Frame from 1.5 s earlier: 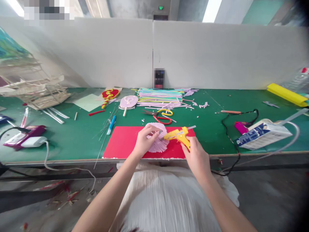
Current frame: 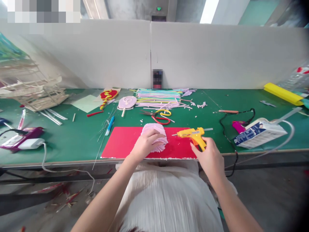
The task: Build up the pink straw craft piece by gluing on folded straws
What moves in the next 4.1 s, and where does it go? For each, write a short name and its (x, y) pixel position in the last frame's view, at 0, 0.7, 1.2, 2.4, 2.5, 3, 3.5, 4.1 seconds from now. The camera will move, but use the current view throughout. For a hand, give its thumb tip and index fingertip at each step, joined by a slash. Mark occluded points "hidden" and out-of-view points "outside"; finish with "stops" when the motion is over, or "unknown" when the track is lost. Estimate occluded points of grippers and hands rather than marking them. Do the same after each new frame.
yellow hot glue gun: (194, 135) (200, 132) stops
left hand: (163, 142)/(165, 137) (155, 155)/(153, 141) (155, 155)/(154, 142) (156, 155)/(154, 142) (156, 154)/(154, 140) (156, 153)/(154, 140) (157, 152)/(155, 140) (157, 150)/(155, 139)
right hand: (193, 144)/(200, 140) (170, 144)/(169, 140) (167, 144)/(165, 143) (168, 147)/(164, 146) stops

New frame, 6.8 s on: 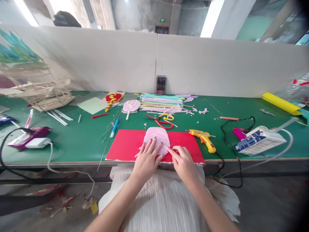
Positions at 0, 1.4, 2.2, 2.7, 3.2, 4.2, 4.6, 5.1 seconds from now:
long pink straw: hidden hidden hidden hidden hidden (159, 115) (174, 136) (171, 138)
left hand: (161, 155)/(161, 144) (162, 156)/(161, 145) (147, 140)/(147, 131) (140, 140)/(138, 132) (139, 139)/(138, 132) (139, 139)/(138, 130) (150, 137)/(150, 132) (151, 135)/(154, 126)
right hand: (174, 154)/(166, 147) (175, 153)/(165, 145) (207, 137)/(209, 134) (169, 116)/(168, 117) (156, 110)/(158, 107) (159, 111)/(159, 109) (173, 139)/(166, 135) (174, 136)/(168, 132)

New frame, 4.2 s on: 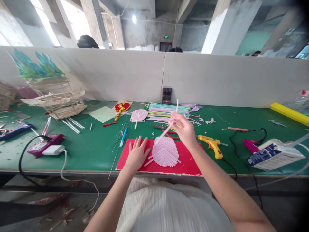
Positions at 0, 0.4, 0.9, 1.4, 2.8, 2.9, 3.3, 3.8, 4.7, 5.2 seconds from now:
leaf-shaped pink straw craft piece: (165, 151) (168, 151) (170, 151) (175, 145) (168, 152) (168, 154) stops
long pink straw: (170, 125) (184, 146) (181, 148) (185, 135) (204, 146) (204, 145) (195, 142) (178, 142) (182, 153) (182, 154)
left hand: (148, 148)/(147, 139) (159, 146)/(159, 141) (160, 144)/(163, 135) (172, 135)/(173, 125) (165, 142)/(164, 140) (165, 145)/(165, 141) (153, 138)/(157, 133) (148, 145)/(155, 139) (148, 143)/(151, 139) (167, 163)/(169, 151)
right hand: (170, 122)/(170, 119) (183, 149)/(177, 146) (184, 146)/(178, 142) (183, 128)/(179, 121) (190, 137)/(188, 133) (193, 136)/(191, 131) (193, 139)/(188, 134) (185, 145)/(182, 145) (181, 153)/(179, 154) (182, 155)/(178, 155)

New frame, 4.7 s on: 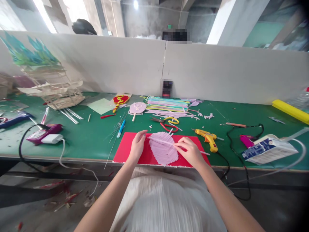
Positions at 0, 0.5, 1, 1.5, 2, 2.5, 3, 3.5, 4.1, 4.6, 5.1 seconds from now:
long pink straw: (177, 146) (176, 147) (177, 148) (176, 147) (176, 145) (177, 147) (176, 147) (176, 150) (176, 152) stops
left hand: (144, 135)/(147, 132) (162, 155)/(164, 143) (162, 157)/(163, 145) (162, 157)/(163, 145) (163, 157)/(163, 145) (160, 153)/(163, 144) (146, 141)/(149, 140) (149, 141)/(150, 139) (150, 141)/(150, 134) (159, 154)/(156, 142) (161, 155)/(157, 142)
right hand: (176, 146)/(173, 147) (176, 148)/(173, 148) (177, 149)/(173, 149) (176, 147)/(173, 147) (173, 146)/(169, 145) (170, 146)/(169, 147) (169, 146)/(169, 147) (169, 148)/(168, 149) (168, 147)/(168, 149) (167, 148)/(166, 151) (167, 148)/(166, 151)

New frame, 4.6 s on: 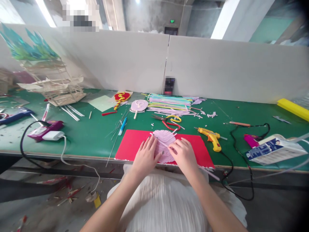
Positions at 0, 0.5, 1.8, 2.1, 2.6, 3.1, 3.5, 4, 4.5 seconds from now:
long pink straw: (179, 153) (179, 152) (181, 147) (180, 145) (180, 142) (177, 135) (178, 138) stops
left hand: (161, 152)/(159, 140) (164, 154)/(159, 140) (163, 153)/(161, 142) (163, 154)/(161, 143) (164, 154)/(161, 142) (163, 154)/(162, 143) (163, 154)/(161, 141) (163, 154)/(160, 142) (146, 141)/(148, 135)
right hand: (170, 146)/(168, 149) (170, 146)/(169, 149) (168, 142)/(165, 143) (167, 142)/(165, 143) (167, 142)/(165, 144) (166, 142)/(164, 145) (166, 143)/(165, 144) (168, 142)/(165, 144) (181, 137)/(180, 137)

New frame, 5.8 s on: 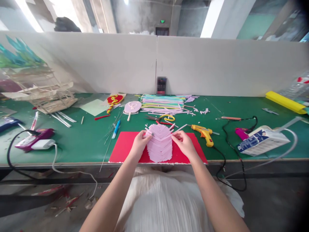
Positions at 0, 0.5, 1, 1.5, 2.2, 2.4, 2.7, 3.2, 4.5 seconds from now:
left hand: (154, 135)/(150, 135) (154, 136)/(148, 135) (154, 136)/(152, 135) (156, 138)/(154, 134) (155, 136)/(154, 137) (154, 136)/(152, 136) (154, 136)/(153, 135) (156, 137)/(154, 137) (158, 143)/(161, 144)
right hand: (172, 136)/(174, 136) (170, 135)/(170, 137) (169, 136)/(169, 138) (171, 136)/(171, 136) (169, 137)/(169, 137) stops

